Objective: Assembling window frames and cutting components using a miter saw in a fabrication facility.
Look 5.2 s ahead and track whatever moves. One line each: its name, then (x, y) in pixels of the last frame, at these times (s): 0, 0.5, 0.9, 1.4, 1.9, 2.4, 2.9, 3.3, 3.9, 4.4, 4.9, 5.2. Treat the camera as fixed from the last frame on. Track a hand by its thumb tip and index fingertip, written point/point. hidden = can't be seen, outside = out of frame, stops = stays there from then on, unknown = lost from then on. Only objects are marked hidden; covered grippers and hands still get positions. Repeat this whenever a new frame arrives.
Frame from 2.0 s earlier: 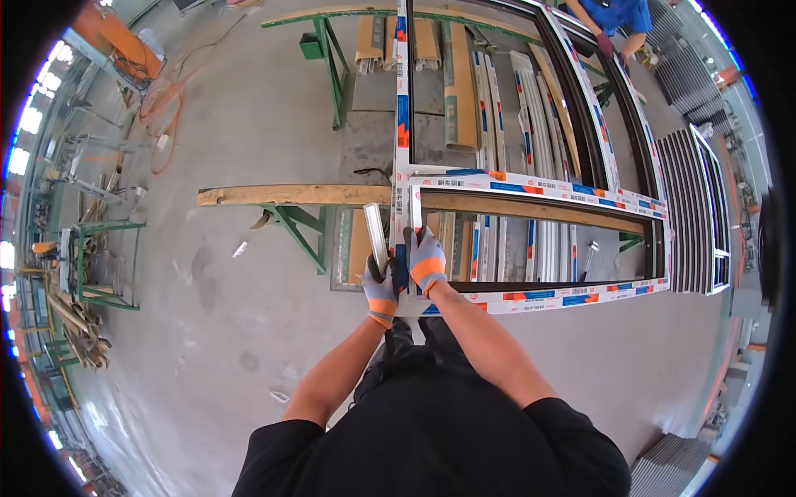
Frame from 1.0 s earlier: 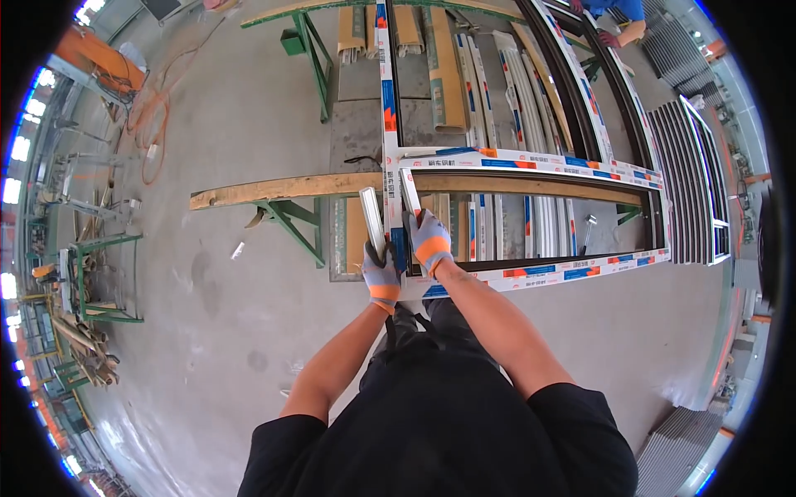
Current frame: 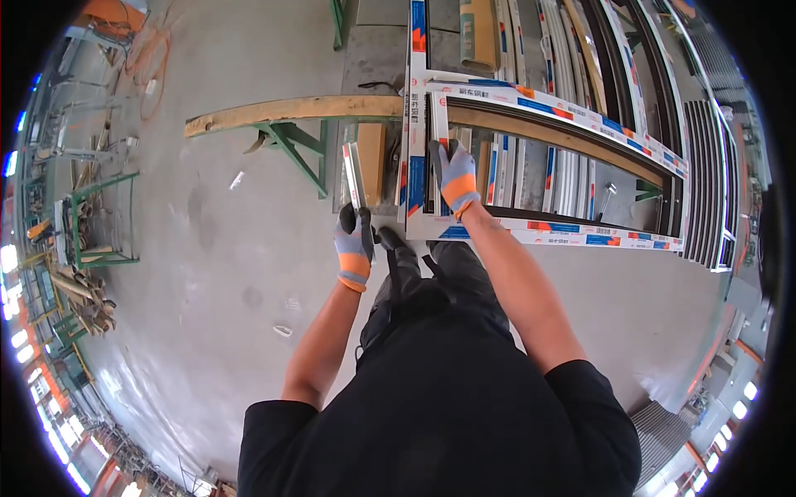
short white glazing bead: (440, 143) (453, 145) (503, 178) (494, 176) (485, 175) hidden hidden hidden hidden hidden hidden hidden
short white glazing bead: (354, 184) (338, 222) (350, 202) (353, 229) (354, 249) (328, 308) (361, 201) (373, 176) (383, 168) (390, 165) stops
short white glazing bead: hidden hidden hidden (368, 219) (369, 227) (345, 270) (428, 179) (446, 156) (423, 148) (428, 159) stops
left hand: (365, 210)/(363, 205) (353, 234)/(349, 239) (355, 209)/(348, 215) (363, 222)/(362, 225) (359, 245)/(360, 244) (336, 305)/(338, 302) (391, 235)/(383, 226) (395, 204)/(392, 200) (403, 187)/(399, 181) stops
right hand: (436, 146)/(444, 147) (449, 150)/(458, 154) (484, 177)/(484, 178) (488, 176)/(486, 178) (474, 177)/(474, 179) (439, 166)/(452, 169) (430, 193)/(435, 192) (438, 161)/(436, 164) (424, 157)/(429, 154) (423, 146)/(423, 153) (434, 141)/(426, 149) (421, 144)/(425, 157)

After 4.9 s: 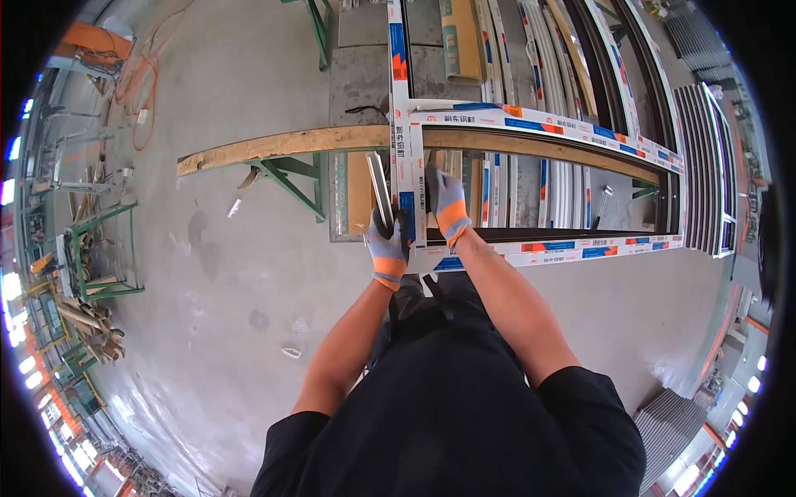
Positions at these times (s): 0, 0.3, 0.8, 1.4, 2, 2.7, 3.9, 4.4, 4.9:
short white glazing bead: (381, 193) (380, 193) (382, 191) (352, 215) (320, 247) (347, 213) hidden hidden hidden
short white glazing bead: (418, 184) (416, 183) (417, 180) (453, 186) (357, 292) hidden (418, 172) (422, 187) (433, 188)
left hand: (399, 214)/(393, 206) (397, 216)/(390, 206) (401, 213)/(394, 204) (376, 233)/(371, 226) (342, 263)/(336, 256) (357, 230)/(342, 226) (397, 192)/(391, 179) (393, 195)/(390, 182) (407, 194)/(404, 181)
right hand: (424, 168)/(417, 176) (411, 172)/(416, 184) (411, 174)/(416, 184) (448, 179)/(438, 189) (343, 274)/(351, 254) (389, 311)/(389, 294) (415, 184)/(424, 190) (446, 188)/(453, 182) (453, 182)/(464, 174)

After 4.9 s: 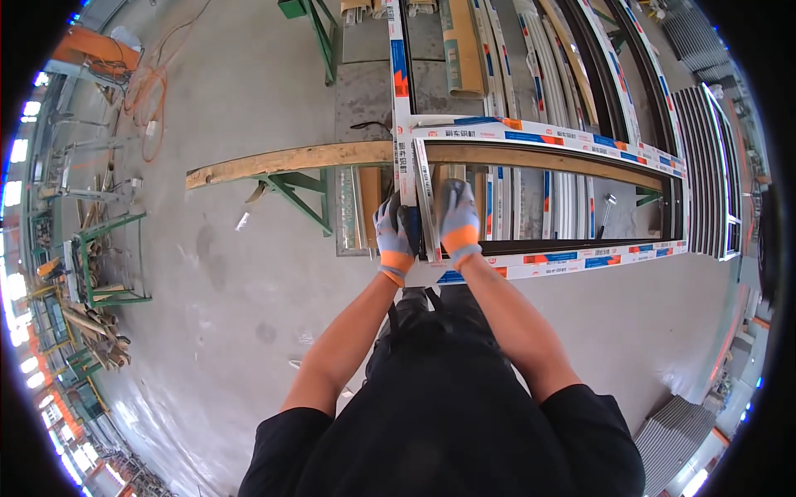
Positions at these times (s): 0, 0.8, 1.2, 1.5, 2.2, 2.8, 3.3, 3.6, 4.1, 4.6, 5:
short white glazing bead: (427, 201) (396, 183) (371, 184) (354, 198) (409, 177) (407, 200) (404, 203) (405, 205) (410, 200) stops
soft-faced mallet with black grip: (607, 211) (607, 211) (607, 211) (607, 211) (644, 298) (490, 160) (477, 180) (491, 172) (477, 284) (424, 298) (462, 281)
left hand: (402, 209)/(398, 197) (409, 206)/(375, 169) (379, 207)/(352, 177) (371, 218)/(335, 197) (431, 218)/(429, 199) (418, 208)/(407, 199) (411, 211)/(405, 204) (414, 211)/(407, 200) (420, 209)/(410, 201) (419, 212)/(409, 201) (417, 215)/(409, 205)
right hand: (446, 195)/(457, 186) (547, 222)/(553, 213) (607, 265)/(603, 260) (596, 257)/(589, 253) (629, 301)/(625, 296) (516, 168)/(524, 158) (507, 170)/(510, 154) (511, 193)/(519, 183) (467, 323)/(458, 330) (441, 329)/(436, 333) (451, 321)/(445, 321)

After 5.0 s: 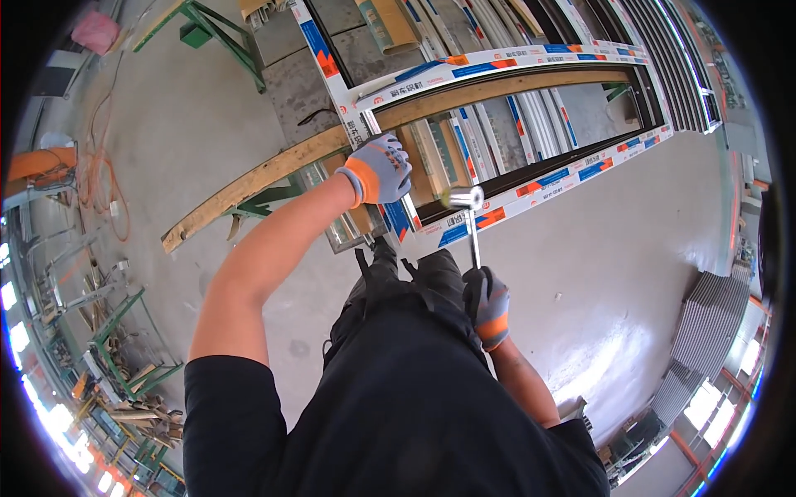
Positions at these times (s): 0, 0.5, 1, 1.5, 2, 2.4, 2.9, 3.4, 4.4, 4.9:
soft-faced mallet with black grip: (474, 242) (464, 234) (439, 138) (377, 105) (367, 110) (359, 110) (451, 162) (439, 145) (507, 234) (547, 241)
left hand: (404, 185)/(393, 177) (406, 195)/(398, 188) (412, 197)/(401, 192) (415, 203)/(404, 194) (415, 211)/(405, 200) (414, 209)/(403, 197) (413, 206)/(402, 196) (413, 204)/(402, 195) (378, 198)/(372, 175) (397, 204)/(400, 189)
right hand: (473, 280)/(467, 281) (472, 268)/(462, 267) (446, 186)/(458, 185) (377, 139)/(380, 142) (375, 143)/(379, 146) (374, 140)/(386, 140) (459, 170)/(446, 176) (451, 157)/(441, 161) (501, 264)/(492, 263) (538, 272)/(545, 279)

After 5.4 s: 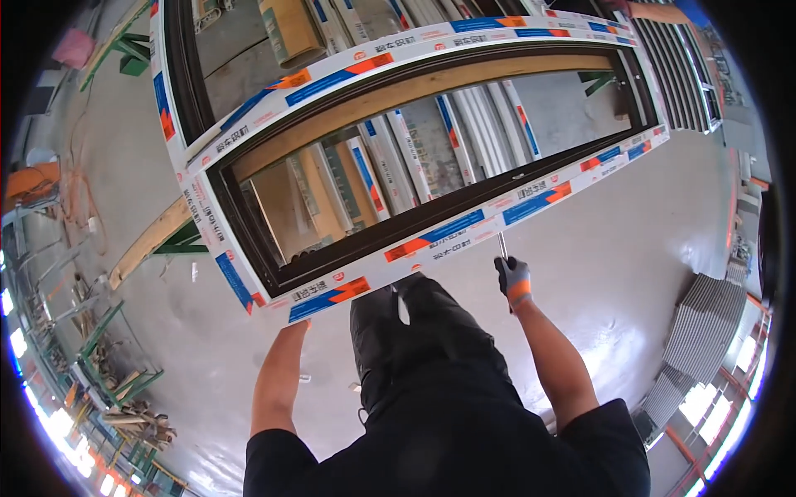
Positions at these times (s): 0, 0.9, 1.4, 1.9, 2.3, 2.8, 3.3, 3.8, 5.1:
blue and orange taped glazing bead: hidden hidden (560, 300) (667, 193) (646, 101) (645, 90) (638, 95) (644, 91) (646, 90)
soft-faced mallet with black grip: (504, 248) (525, 302) (579, 291) (656, 218) (683, 167) (660, 109) (651, 106) (654, 106) (662, 103)
left hand: (291, 267)/(304, 251) (350, 318)/(339, 309) (540, 293)/(552, 273) (657, 215)/(652, 188) (647, 101)/(635, 91) (644, 94)/(631, 85) (628, 90)/(619, 84) (637, 83)/(627, 80) (646, 88)/(633, 88)
right hand: (497, 258)/(500, 269) (509, 317)/(511, 326) (564, 319)/(562, 310) (640, 239)/(640, 236) (674, 178)/(670, 178) (657, 123)/(655, 130) (653, 125)/(651, 130) (658, 127)/(656, 130) (658, 124)/(663, 121)

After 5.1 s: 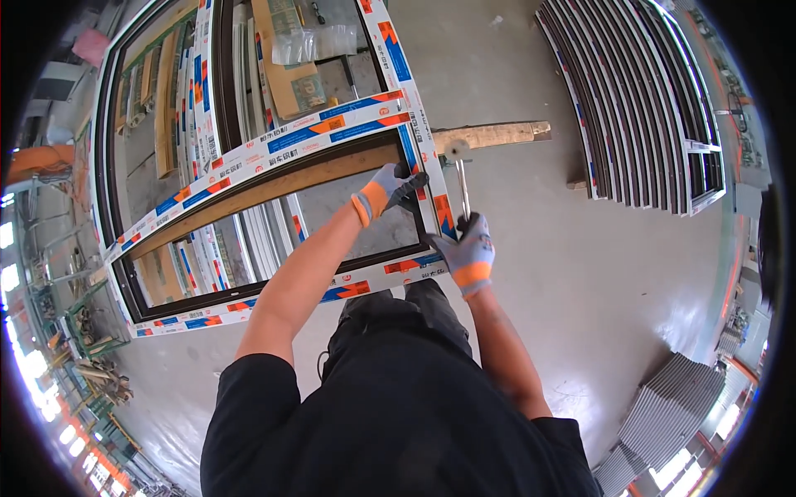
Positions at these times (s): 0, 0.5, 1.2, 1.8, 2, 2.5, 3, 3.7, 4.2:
soft-faced mallet with black grip: (464, 193) (451, 184) (407, 278) (392, 282) (428, 278) (437, 319) (386, 235) (422, 262) (354, 183)
left hand: (427, 177)/(424, 175) (427, 173)/(423, 171) (423, 201)/(443, 174) (421, 199)/(440, 172) (422, 197)/(440, 170) (356, 243)/(357, 215) (292, 367)/(285, 358) (260, 191)/(246, 146) (262, 175)/(261, 135)
right hand: (432, 231)/(462, 221) (428, 219)/(449, 216) (432, 303)/(440, 294) (424, 312)/(430, 297) (445, 314)/(457, 302) (447, 332)/(458, 330) (397, 254)/(402, 246) (393, 286)/(389, 275) (349, 188)/(336, 184)

